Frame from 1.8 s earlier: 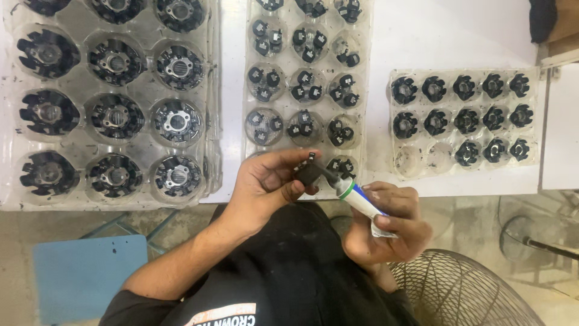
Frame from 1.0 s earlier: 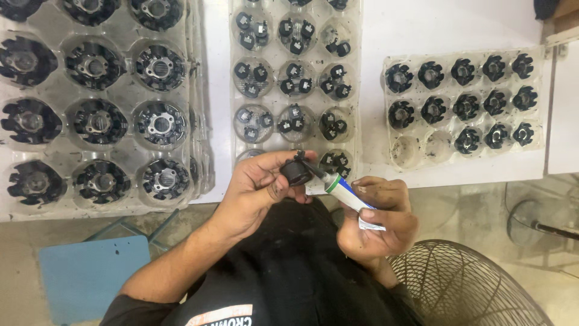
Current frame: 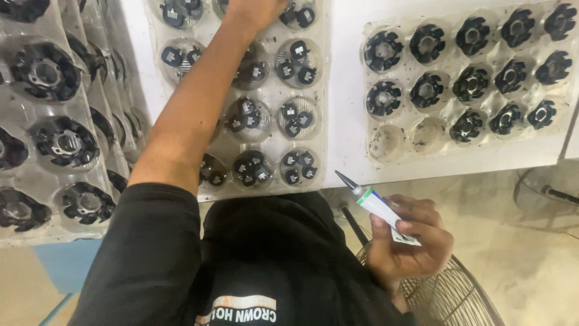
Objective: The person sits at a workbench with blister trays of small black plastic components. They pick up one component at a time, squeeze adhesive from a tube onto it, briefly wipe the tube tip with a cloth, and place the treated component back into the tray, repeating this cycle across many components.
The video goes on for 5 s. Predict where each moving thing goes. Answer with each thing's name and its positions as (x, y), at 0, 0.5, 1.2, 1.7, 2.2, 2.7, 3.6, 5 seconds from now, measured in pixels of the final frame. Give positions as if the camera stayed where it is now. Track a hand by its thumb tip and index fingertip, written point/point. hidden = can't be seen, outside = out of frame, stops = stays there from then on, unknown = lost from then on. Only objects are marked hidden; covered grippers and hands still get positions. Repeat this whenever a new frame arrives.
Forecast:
white and blue adhesive tube: (380, 209) (390, 180) (350, 201) (305, 255) (272, 268) (265, 274) (276, 271) (340, 250)
small black plastic component: (288, 15) (279, 59) (265, 131) (206, 234) (177, 251) (174, 253) (191, 252) (251, 57)
right hand: (378, 209)/(408, 219) (388, 181)/(417, 190) (348, 209)/(379, 209) (311, 247)/(329, 274) (284, 272)/(283, 295) (276, 276)/(272, 302) (280, 265)/(291, 296) (339, 248)/(362, 269)

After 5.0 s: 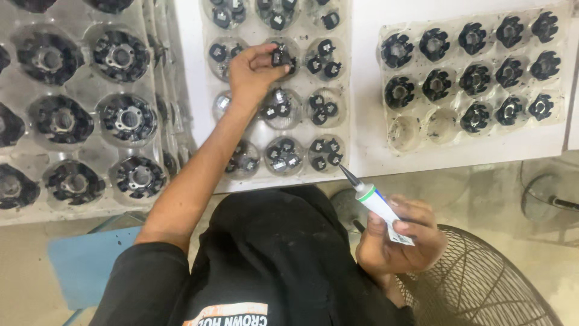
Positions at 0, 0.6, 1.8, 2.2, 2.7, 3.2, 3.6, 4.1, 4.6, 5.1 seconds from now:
white and blue adhesive tube: (380, 207) (407, 167) (385, 157) (336, 186) (301, 214) (294, 220) (296, 222) (311, 223) (298, 222) (299, 221)
small black plastic component: (281, 59) (298, 18) (314, 9) stops
small black plastic component: (330, 20) (330, 20) (302, 69) (252, 139) (218, 174) (223, 185) (221, 184) (239, 191) (239, 203) (237, 203)
left hand: (286, 68)/(276, 44) (306, 28)/(295, 10) (307, 83)/(295, 60) (263, 148)/(250, 118) (227, 185)/(226, 152) (221, 194)/(228, 161) (227, 191)/(228, 159) (249, 206)/(251, 163) (236, 210)/(253, 174) (230, 205)/(257, 177)
right hand: (378, 208)/(403, 220) (402, 171)/(429, 176) (381, 166)/(408, 165) (334, 184)/(360, 196) (298, 209)/(324, 230) (296, 218)/(311, 237) (289, 237)/(313, 237) (312, 216)/(333, 239) (298, 218)/(316, 238) (296, 219)/(319, 237)

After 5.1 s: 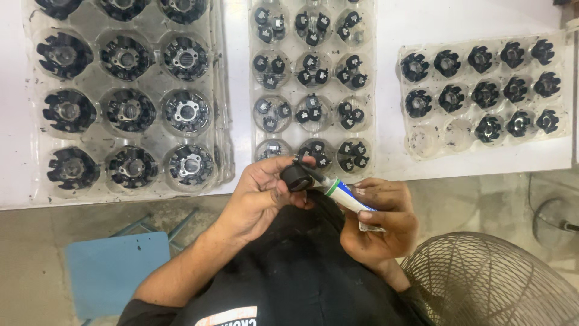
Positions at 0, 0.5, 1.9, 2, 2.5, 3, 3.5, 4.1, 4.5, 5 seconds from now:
white and blue adhesive tube: (347, 198) (425, 186) (440, 146) (440, 146) (431, 149) (412, 140) (362, 185) (335, 213) (337, 218) (340, 215)
small black plastic component: (297, 176) (322, 75) (360, 36) stops
small black plastic component: hidden hidden hidden hidden outside (289, 35) (294, 151) (278, 177) (280, 179) (281, 174)
left hand: (284, 183)/(305, 163) (317, 91)/(309, 68) outside outside outside (289, 51)/(284, 24) (302, 168)/(297, 132) (278, 191)/(277, 158) (281, 193)/(281, 161) (285, 191)/(280, 157)
right hand: (343, 199)/(370, 209) (416, 184)/(446, 200) (437, 150)/(462, 152) (436, 151)/(460, 152) (426, 153)/(450, 153) (409, 145)/(433, 147) (358, 183)/(388, 189) (334, 212)/(359, 225) (333, 218)/(358, 229) (338, 221)/(358, 228)

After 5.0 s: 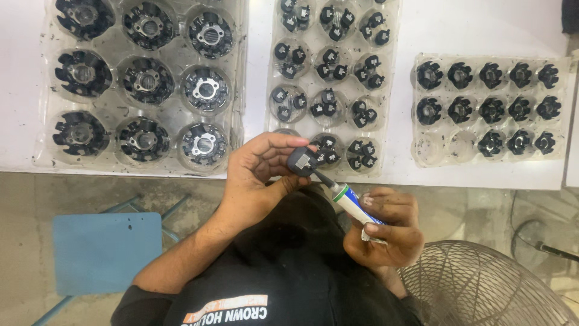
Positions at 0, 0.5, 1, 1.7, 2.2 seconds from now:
white and blue adhesive tube: (356, 207) (371, 204) (358, 204) (408, 172) (426, 147)
small black plastic component: (302, 161) (313, 169) (312, 176) (298, 46) hidden
left hand: (303, 178)/(304, 143) (309, 182)/(316, 154) (305, 185)/(314, 161) (304, 58)/(291, 36) unknown
right hand: (351, 214)/(374, 221) (366, 202)/(390, 214) (353, 210)/(376, 217) (404, 171)/(429, 182) (421, 151)/(444, 153)

